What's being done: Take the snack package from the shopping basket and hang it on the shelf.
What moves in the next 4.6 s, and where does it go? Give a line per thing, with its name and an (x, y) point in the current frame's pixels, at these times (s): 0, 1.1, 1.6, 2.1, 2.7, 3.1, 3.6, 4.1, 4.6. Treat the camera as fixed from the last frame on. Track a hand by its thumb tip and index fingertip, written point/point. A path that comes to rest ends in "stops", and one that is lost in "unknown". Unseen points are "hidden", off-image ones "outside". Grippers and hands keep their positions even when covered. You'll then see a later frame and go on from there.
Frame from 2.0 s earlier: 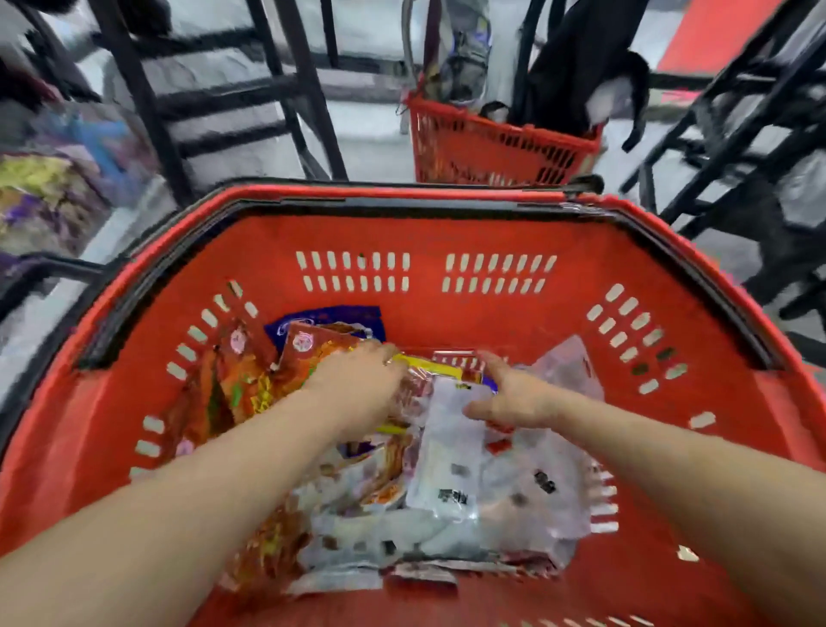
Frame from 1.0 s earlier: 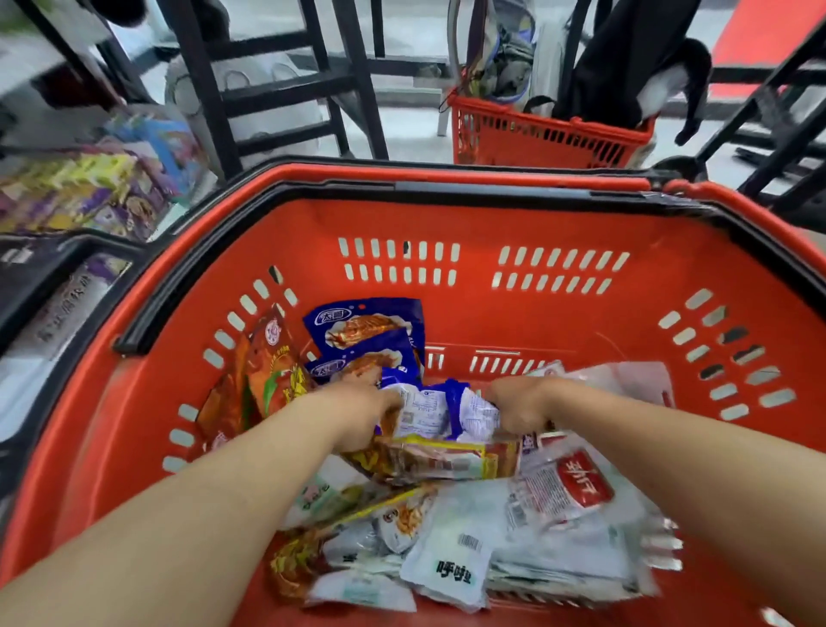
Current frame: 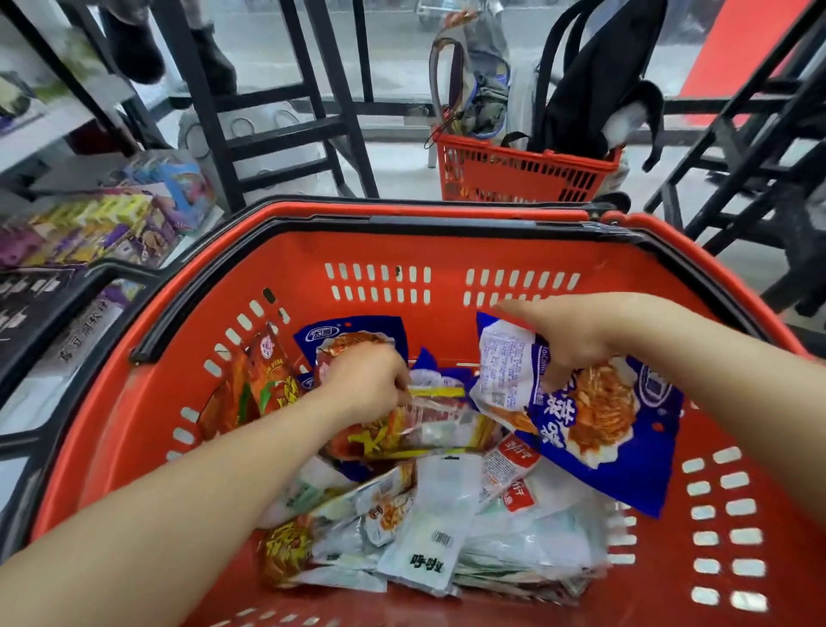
orange-red and yellow snack packet: (400, 424) (325, 388) (330, 402) (215, 171) hidden hidden hidden hidden hidden
blue spicy cabbage snack packet: (591, 414) (440, 255) (419, 253) (542, 13) hidden hidden hidden hidden hidden
blue spicy cabbage snack packet: (507, 372) (511, 312) (491, 311) outside hidden hidden hidden hidden hidden
left hand: (407, 393)/(409, 387) (405, 299)/(422, 253) (377, 270)/(375, 275) (265, 128)/outside unknown
right hand: (548, 391)/(497, 300) (473, 232)/(477, 263) (469, 245)/(464, 213) (539, 37)/(520, 61) unknown

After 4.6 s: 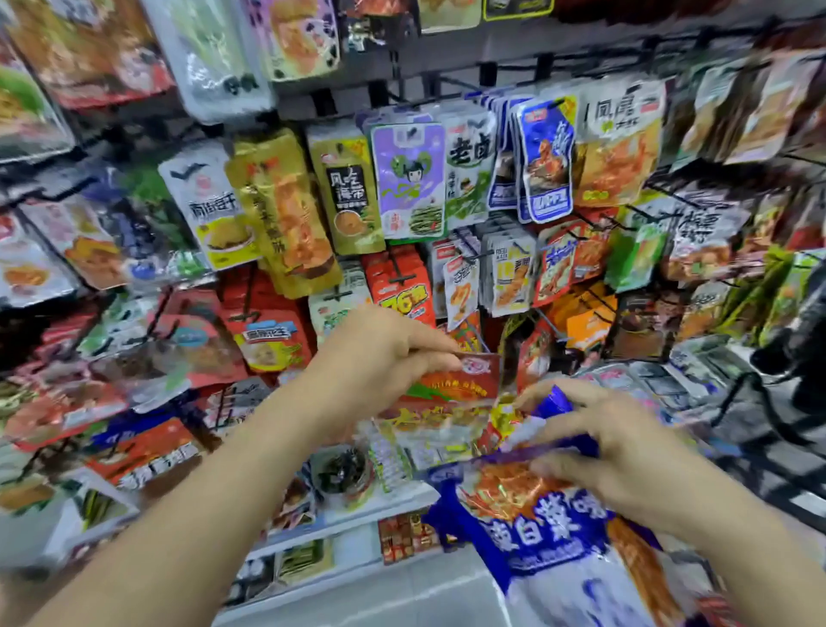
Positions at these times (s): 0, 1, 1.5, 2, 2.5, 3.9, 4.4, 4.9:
orange-red and yellow snack packet: (445, 411) (508, 394) (493, 396) (487, 364) (488, 359) (464, 348) (456, 354) (456, 354)
blue spicy cabbage snack packet: (536, 530) (602, 448) (517, 420) (499, 387) (499, 382) (492, 379) (495, 392) (462, 416)
blue spicy cabbage snack packet: (619, 575) (647, 492) (543, 457) (513, 425) (512, 419) (505, 419) (503, 435) (476, 454)
left hand: (454, 359)/(457, 348) (501, 377)/(502, 353) (480, 387)/(485, 384) (480, 355)/(481, 355) (478, 349)/(482, 351) (444, 327)/(437, 328) (476, 387)/(468, 381) (436, 411)/(430, 410)
right hand: (517, 472)/(527, 474) (575, 433)/(566, 435) (507, 409)/(515, 415) (497, 381)/(502, 381) (494, 371)/(495, 366) (496, 371)/(498, 374) (501, 383)/(501, 381) (475, 401)/(480, 415)

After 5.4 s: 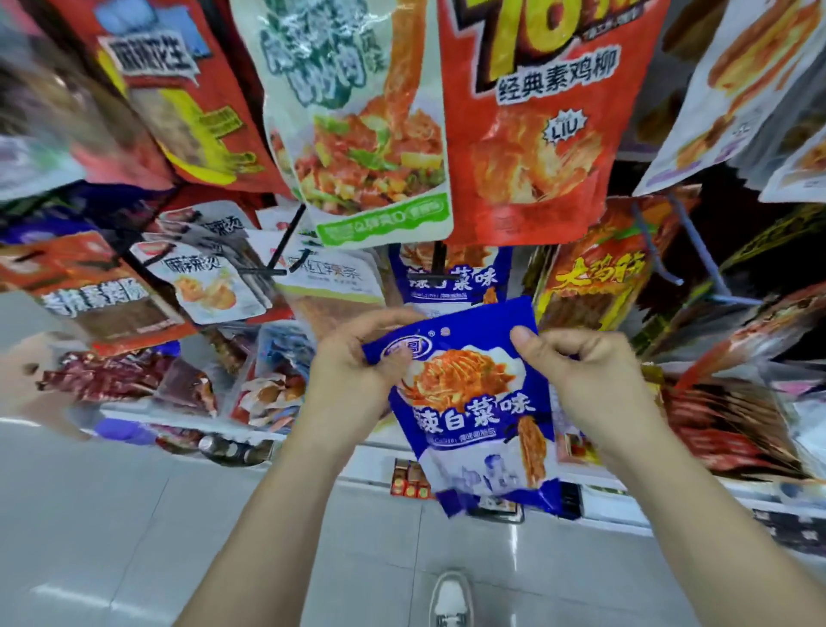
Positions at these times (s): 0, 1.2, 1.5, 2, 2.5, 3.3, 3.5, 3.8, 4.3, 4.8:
blue spicy cabbage snack packet: (471, 407) (451, 329) (461, 314) (456, 285) (442, 266) (442, 266) (442, 266) (442, 266) (442, 266) hidden
blue spicy cabbage snack packet: (510, 491) (476, 388) (542, 360) (621, 361) (519, 367) (436, 411) (425, 376) (441, 344) (433, 346) (449, 327)
left hand: (413, 344)/(424, 321) (404, 291)/(394, 277) (467, 344)/(458, 282) (496, 309)/(475, 277) (480, 345)/(490, 337) (434, 339)/(434, 339) (424, 306)/(422, 299) (432, 283)/(428, 271) (418, 280)/(429, 266) (413, 251)/(411, 249)
right hand: (517, 329)/(508, 362) (502, 284)/(492, 297) (543, 316)/(528, 306) (629, 378)/(659, 312) (510, 502)/(482, 477) (478, 335)/(471, 367) (481, 311)/(458, 322) (481, 284)/(466, 296) (471, 283)/(458, 289) (489, 260)/(497, 291)

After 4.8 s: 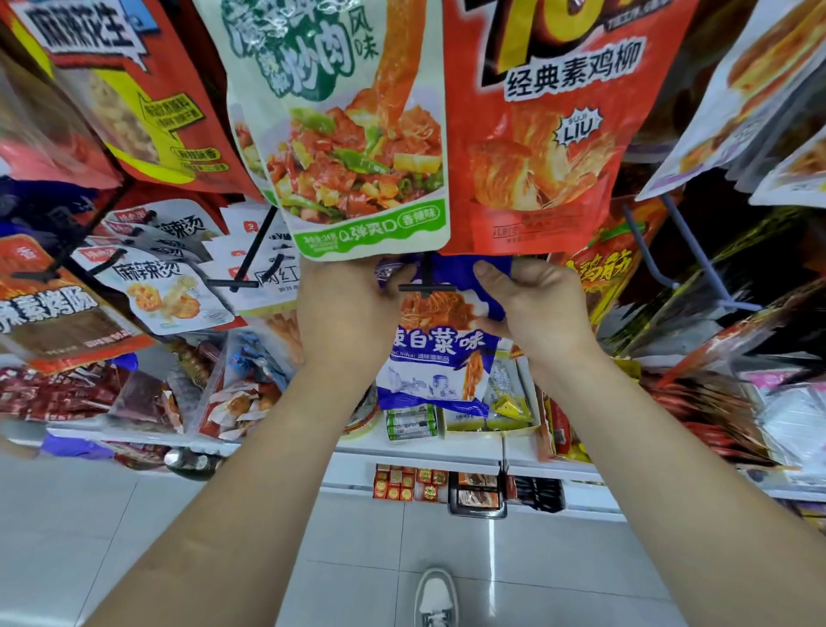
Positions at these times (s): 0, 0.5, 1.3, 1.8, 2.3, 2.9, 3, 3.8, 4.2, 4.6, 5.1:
blue spicy cabbage snack packet: (439, 336) (432, 325) (453, 313) (444, 316) (444, 316) hidden hidden hidden hidden hidden hidden
left hand: (399, 256)/(395, 253) (432, 359)/(402, 326) (448, 348)/(414, 288) (429, 389)/(423, 341) (582, 538)/(611, 535) outside outside outside outside outside outside
right hand: (478, 264)/(488, 297) (482, 290)/(497, 301) (515, 272)/(498, 261) (547, 362)/(534, 343) (722, 552)/(704, 534) outside outside outside outside outside outside

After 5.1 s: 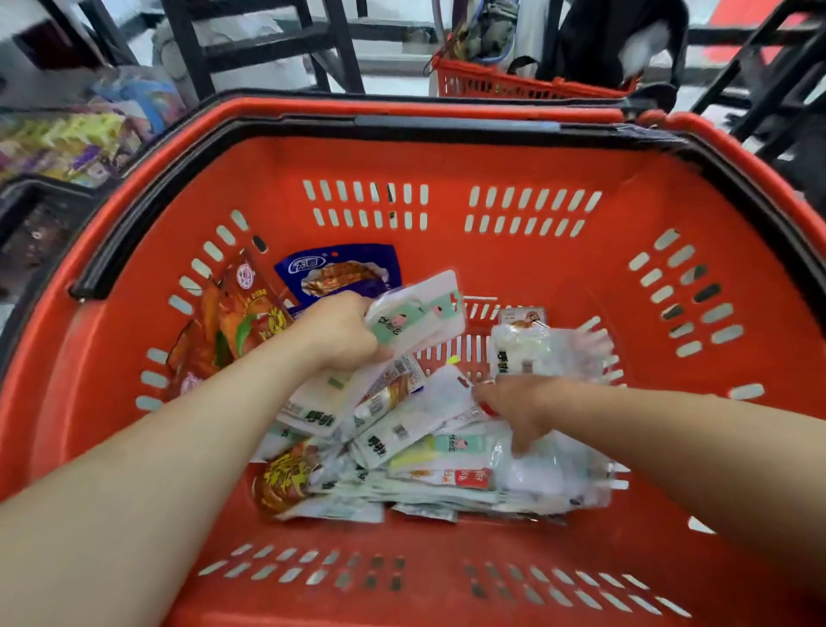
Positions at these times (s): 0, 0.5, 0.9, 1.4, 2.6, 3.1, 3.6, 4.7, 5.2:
bunch of translucent white packets with green labels: (374, 349) (374, 374) (379, 336) (419, 287) (317, 152) (295, 92) hidden hidden hidden
translucent white snack packets with green labels: (497, 455) (500, 435) (493, 352) (456, 296) (386, 152) (444, 28) hidden hidden hidden
left hand: (392, 350)/(375, 335) (388, 370)/(382, 350) (380, 345)/(396, 313) (445, 281)/(451, 259) (340, 142)/(352, 114) (340, 81)/(326, 37) unknown
right hand: (517, 460)/(481, 392) (507, 417)/(510, 407) (482, 324)/(473, 333) (483, 234)/(477, 238) (400, 127)/(428, 147) (452, 79)/(512, 113) unknown

